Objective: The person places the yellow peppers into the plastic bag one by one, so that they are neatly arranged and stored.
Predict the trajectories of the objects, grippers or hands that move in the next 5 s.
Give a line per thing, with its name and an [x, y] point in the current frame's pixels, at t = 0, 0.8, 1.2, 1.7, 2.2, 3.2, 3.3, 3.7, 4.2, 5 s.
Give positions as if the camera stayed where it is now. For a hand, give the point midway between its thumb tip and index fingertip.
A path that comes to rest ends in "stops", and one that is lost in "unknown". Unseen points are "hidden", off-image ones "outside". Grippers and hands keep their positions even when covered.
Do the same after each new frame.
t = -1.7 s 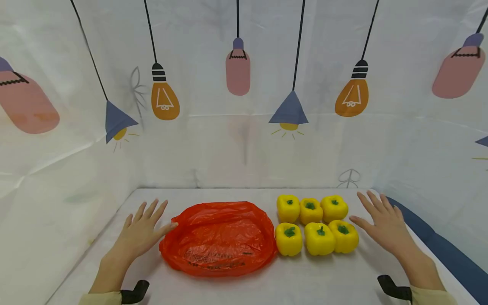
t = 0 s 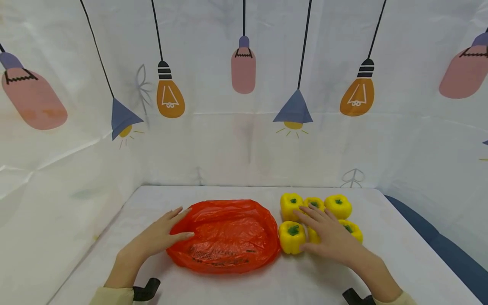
yellow bell pepper: [292, 237] [290, 239] [290, 237] [284, 222] [257, 221] [210, 223] stops
right hand: [298, 232] [289, 239] [288, 239] [283, 224] [256, 222] [206, 224] [205, 224] [206, 223] [218, 218] [249, 215]

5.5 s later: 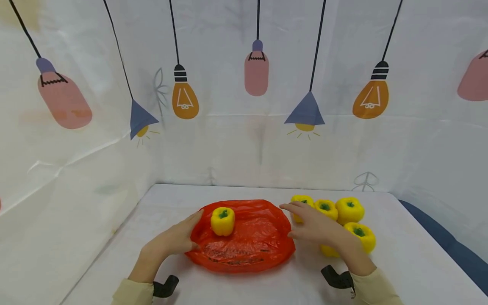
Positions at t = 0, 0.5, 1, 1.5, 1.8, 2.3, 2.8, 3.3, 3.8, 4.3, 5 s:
yellow bell pepper: [332, 246] [332, 246] [333, 241] [328, 239] [320, 234] [301, 217] [269, 220] [254, 219] [246, 219] stops
right hand: [285, 222] [313, 233] [331, 241] [326, 240] [317, 232] [299, 216] [267, 219] [251, 219] [243, 219] [243, 220] [254, 219]

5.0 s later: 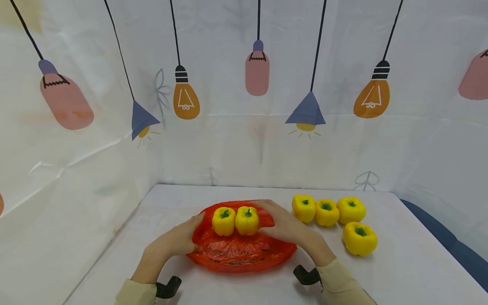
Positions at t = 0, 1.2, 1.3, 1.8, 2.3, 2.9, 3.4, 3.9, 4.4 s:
yellow bell pepper: [360, 239] [360, 239] [360, 239] [360, 239] [361, 241] [356, 240] [339, 234] [316, 227] [292, 219]
right hand: [255, 219] [306, 225] [311, 226] [339, 232] [355, 235] [351, 238] [338, 234] [315, 225] [289, 218]

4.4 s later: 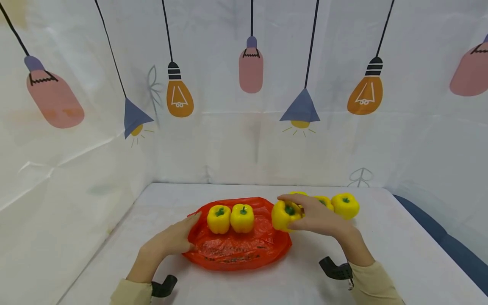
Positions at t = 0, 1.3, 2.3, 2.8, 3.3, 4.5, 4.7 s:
yellow bell pepper: [286, 216] [266, 217] stops
yellow bell pepper: [297, 196] [297, 196] [297, 196] [297, 206] [295, 203] [245, 230] [232, 241]
right hand: [284, 215] [264, 217] [292, 201] [295, 205] [294, 201] [240, 232] [225, 241]

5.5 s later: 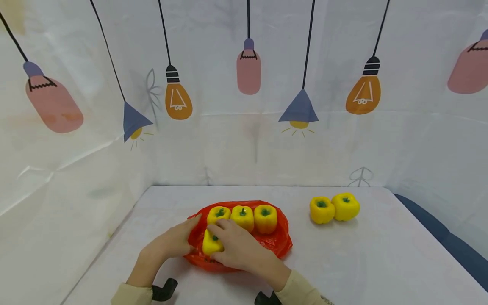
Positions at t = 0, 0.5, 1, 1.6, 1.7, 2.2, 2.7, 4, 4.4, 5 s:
yellow bell pepper: [322, 210] [322, 210] [322, 210] [322, 210] [322, 210] [322, 210] [318, 213] [287, 214] [264, 231] [247, 242]
right hand: [207, 248] [209, 247] [228, 232] [271, 208] [278, 207] [306, 205] [312, 212] [284, 216] [263, 230] [246, 243]

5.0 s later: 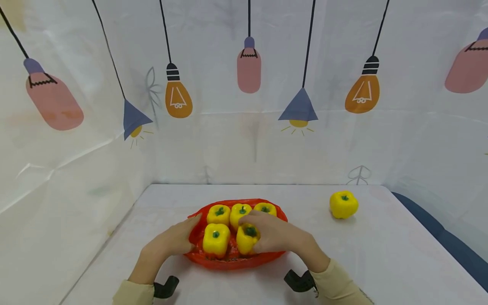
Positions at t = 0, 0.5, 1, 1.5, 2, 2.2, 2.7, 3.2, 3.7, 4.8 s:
yellow bell pepper: [344, 205] [344, 205] [344, 205] [344, 205] [344, 205] [344, 205] [344, 205] [337, 205] [321, 203] [274, 219]
right hand: [247, 240] [242, 244] [248, 238] [273, 215] [306, 198] [317, 196] [336, 198] [338, 206] [322, 204] [271, 222]

